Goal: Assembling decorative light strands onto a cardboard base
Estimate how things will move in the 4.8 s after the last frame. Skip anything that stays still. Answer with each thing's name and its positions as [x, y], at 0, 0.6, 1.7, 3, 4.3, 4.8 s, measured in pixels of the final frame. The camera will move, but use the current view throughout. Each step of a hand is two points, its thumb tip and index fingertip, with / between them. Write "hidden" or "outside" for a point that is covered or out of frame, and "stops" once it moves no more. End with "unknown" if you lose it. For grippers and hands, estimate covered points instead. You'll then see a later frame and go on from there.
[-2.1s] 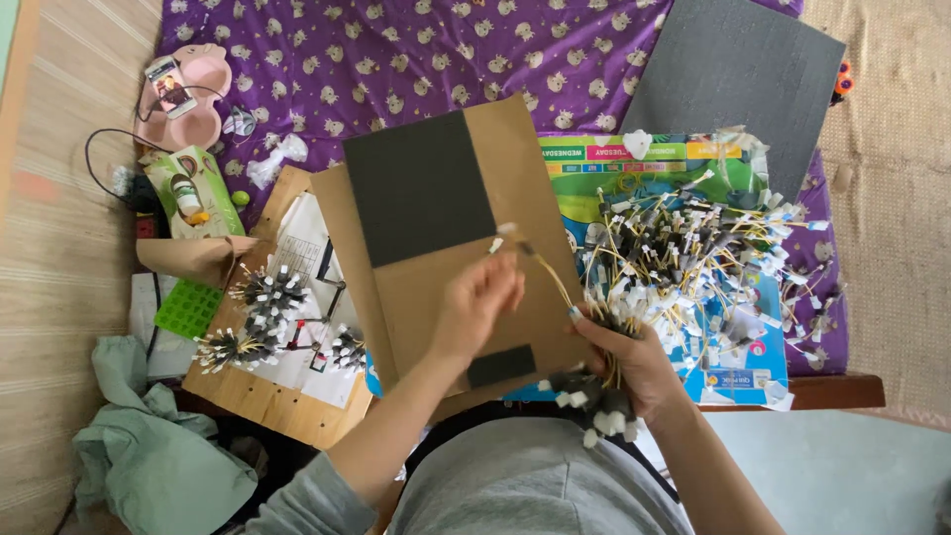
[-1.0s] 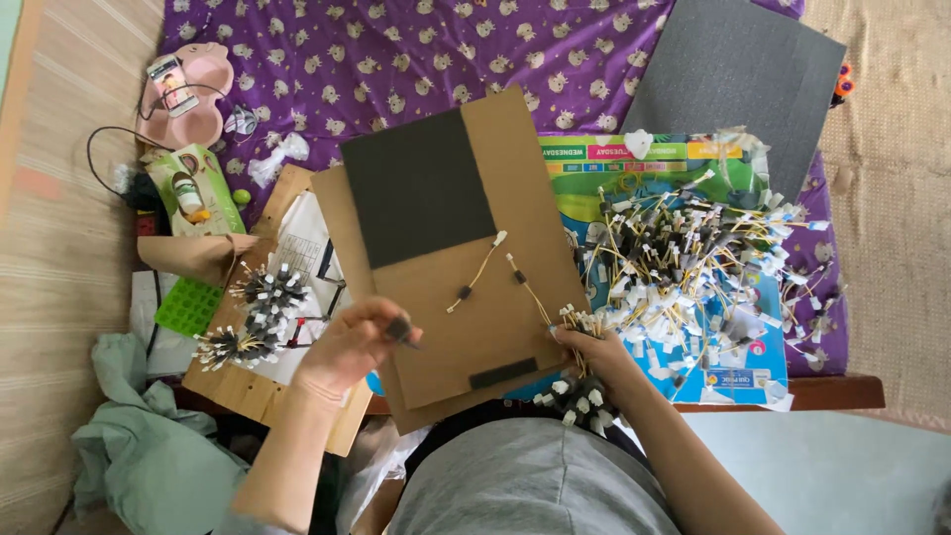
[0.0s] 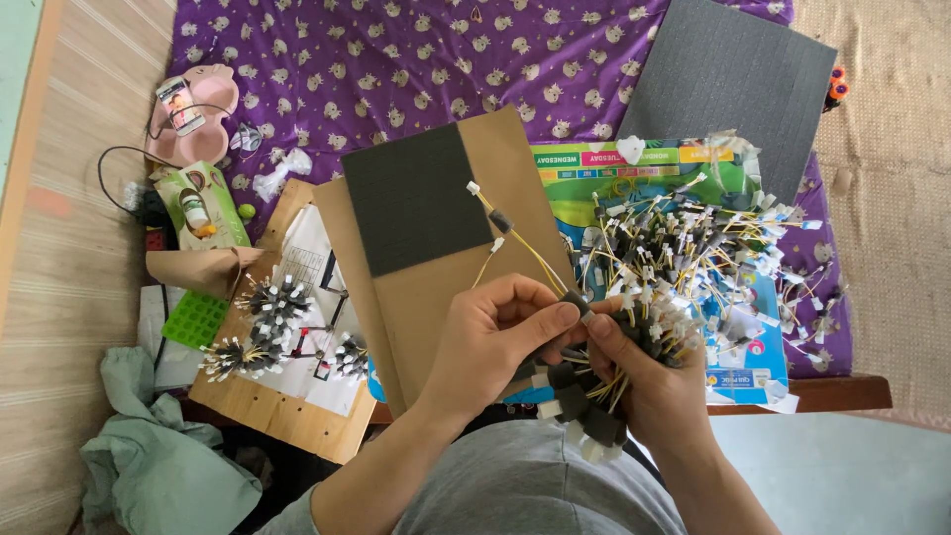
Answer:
bundle of yellow wires with foam and white connectors: [624, 372] [630, 381] [636, 387] [638, 380] [616, 368] [611, 364]
yellow wire with white connectors: [530, 250] [514, 272] [538, 333] [502, 298] hidden hidden
yellow wire with white connectors: [480, 273] [480, 273] [480, 273] [480, 273] [480, 277] [530, 316]
black foam strip: [572, 306] [576, 325] [581, 359] [581, 318] hidden hidden
left hand: [575, 313]/[564, 321] [561, 351]/[561, 340] [576, 354]/[584, 341] [576, 352]/[580, 279] [473, 297]/[465, 297] [501, 306]/[494, 315]
right hand: [598, 322]/[594, 312] [607, 335]/[608, 325] [596, 341]/[600, 363] [611, 322]/[611, 317] [599, 308]/[592, 316] [578, 318]/[572, 317]

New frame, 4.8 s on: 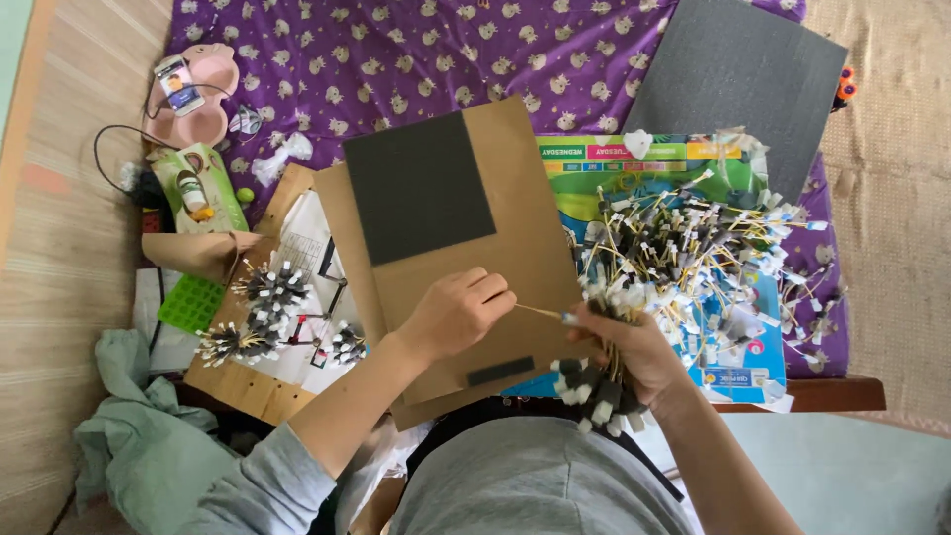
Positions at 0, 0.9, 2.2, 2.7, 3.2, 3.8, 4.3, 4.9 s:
bundle of yellow wires with foam and white connectors: [612, 360] [584, 367] [637, 364] [647, 355] [647, 388] [656, 368] [654, 380] [650, 386]
yellow wire with white connectors: [532, 309] [525, 305] [544, 246] [569, 233] [513, 370] [552, 278] [549, 251] [511, 311]
black foam strip: [501, 370] [380, 308] [553, 354] [588, 304] [599, 335] [622, 324] [626, 302] [597, 326]
left hand: [502, 298]/[495, 307] [317, 297]/[348, 285] [582, 302]/[532, 273] [561, 359]/[551, 361] [542, 306]/[575, 281] [586, 360]/[601, 361] [574, 326]/[591, 321] [591, 356]/[603, 299]
right hand: [580, 313]/[574, 311] [563, 329]/[565, 331] [599, 322]/[601, 316] [628, 296]/[629, 287] [610, 358]/[620, 354] [625, 308]/[626, 314] [640, 318]/[633, 306] [623, 316]/[613, 320]

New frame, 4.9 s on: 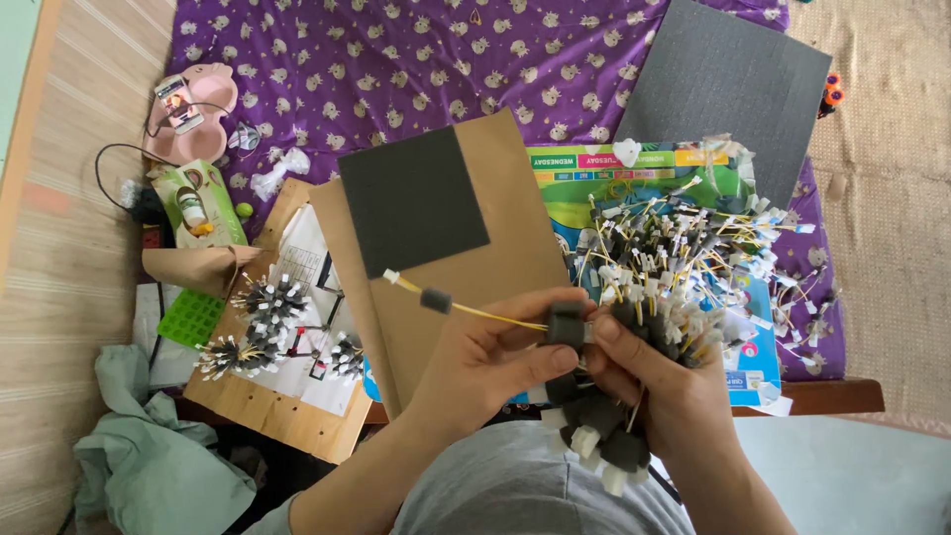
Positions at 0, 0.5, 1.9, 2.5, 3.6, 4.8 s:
bundle of yellow wires with foam and white connectors: [632, 386] [616, 388] [550, 363] [578, 298] [631, 291] [651, 311]
yellow wire with white connectors: [487, 315] [468, 334] hidden hidden hidden hidden
black foam strip: [566, 327] [543, 343] hidden hidden hidden hidden
left hand: [571, 358]/[581, 302] [563, 349]/[563, 339] [599, 291]/[582, 288] [591, 170]/[590, 173] [599, 255]/[593, 268] [579, 303]/[568, 320]
right hand: [603, 319]/[595, 324] [575, 325]/[580, 352] [543, 360]/[551, 263] [578, 307]/[568, 335] [641, 288]/[622, 315] [657, 318]/[652, 348]

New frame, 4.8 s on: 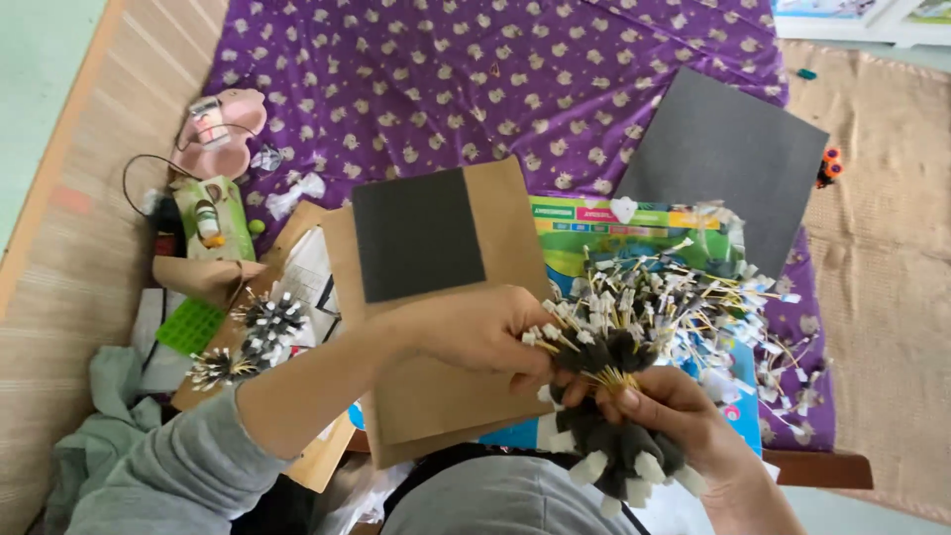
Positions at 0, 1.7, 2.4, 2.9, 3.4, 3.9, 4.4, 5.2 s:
bundle of yellow wires with foam and white connectors: [612, 386] [620, 303] [582, 335] [580, 329] [326, 375] [251, 328] [287, 319] [287, 319]
brown backing sheet with black foam: [452, 305] [452, 305] [452, 305] [452, 305] [452, 305] [452, 305] [434, 289] [272, 231]
left hand: [541, 373]/[528, 389] [567, 277]/[556, 274] [533, 256]/[507, 228] [538, 298]/[533, 288] [305, 350]/[322, 360] [235, 330]/[223, 363] [375, 290]/[358, 276] [370, 227]/[388, 252]
right hand: [620, 392]/[615, 419] [659, 314]/[607, 310] [596, 339]/[568, 348] [586, 335]/[560, 341] [490, 370]/[489, 340] [538, 361]/[530, 362] [570, 380]/[572, 376] [596, 384]/[590, 375]

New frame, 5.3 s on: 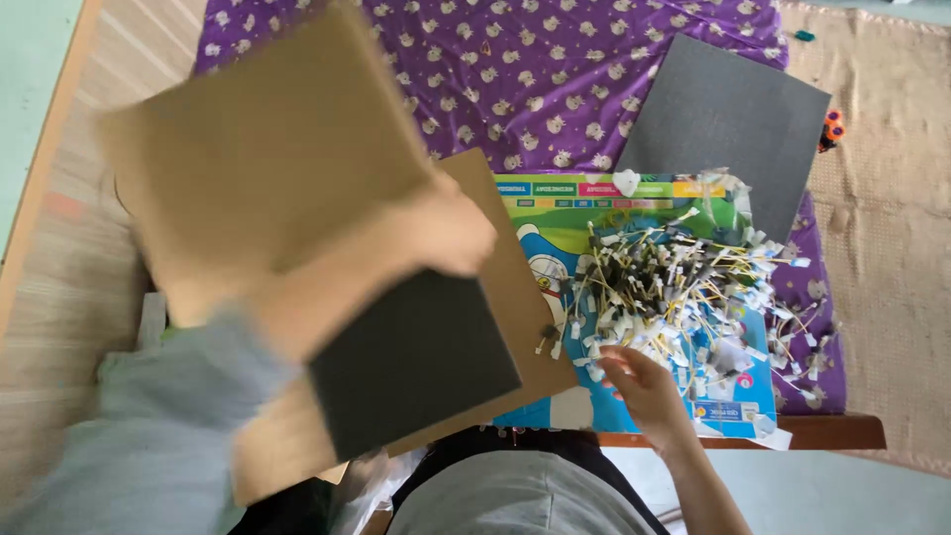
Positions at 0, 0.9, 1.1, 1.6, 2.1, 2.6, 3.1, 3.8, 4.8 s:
brown backing sheet with black foam: [319, 245] [435, 275] [432, 284] stops
yellow wire with white connectors: hidden hidden [499, 276] [480, 273] [526, 253] [520, 253] [530, 261] [481, 295] [450, 401]
black foam strip: hidden hidden hidden [341, 256] [490, 315] [484, 324] [477, 334] [499, 381] [509, 355]
left hand: [461, 252]/[453, 264] [451, 307]/[455, 273] [453, 305]/[453, 283] [346, 260]/[360, 245] [497, 326]/[510, 300] [496, 382]/[499, 314] [477, 352]/[485, 338] [532, 351]/[529, 359] [492, 326]/[514, 308]
right hand: [604, 362]/[596, 353] [553, 313]/[553, 327] [496, 309]/[499, 318] [504, 307]/[500, 303] [557, 305]/[535, 292] [556, 325]/[541, 321] [571, 331]/[561, 321] [554, 342]/[544, 355] [544, 373]/[545, 384]

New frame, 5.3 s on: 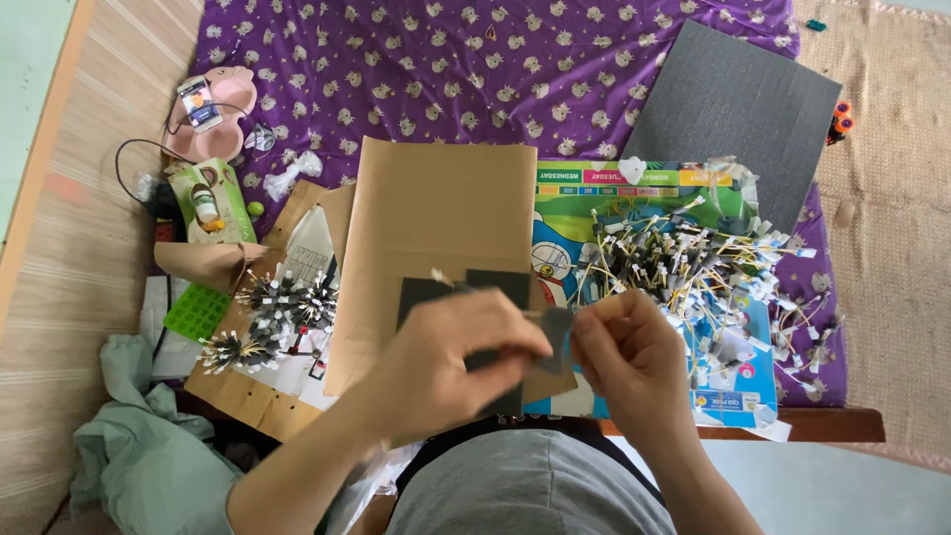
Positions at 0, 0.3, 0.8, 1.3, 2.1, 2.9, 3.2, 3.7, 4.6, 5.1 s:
yellow wire with white connectors: [513, 309] [490, 300] [471, 320] [460, 328] [515, 385] [513, 387] [522, 374] [560, 365] [672, 337] [764, 320]
black foam strip: [553, 337] [555, 317] [544, 321] [537, 344] hidden hidden hidden hidden [648, 369] [720, 351]
black foam strip: hidden hidden [432, 283] [432, 283] [432, 283] [426, 281] [308, 209] [427, 288] [562, 299] [543, 304]
left hand: [528, 358]/[549, 353] [520, 339]/[541, 335] [541, 357]/[551, 286] [542, 361]/[540, 326] [464, 304]/[463, 283] [443, 298]/[444, 288] [310, 225]/[313, 217] [448, 292]/[452, 278] [600, 318]/[599, 300] [568, 331]/[566, 326]
right hand: [580, 319]/[585, 332] [588, 317]/[588, 323] [572, 339]/[570, 347] [566, 331]/[558, 349] [519, 388]/[500, 360] [520, 391]/[502, 359] [543, 387]/[522, 359] [665, 310]/[668, 313] [654, 286]/[638, 299] [743, 275]/[739, 265]

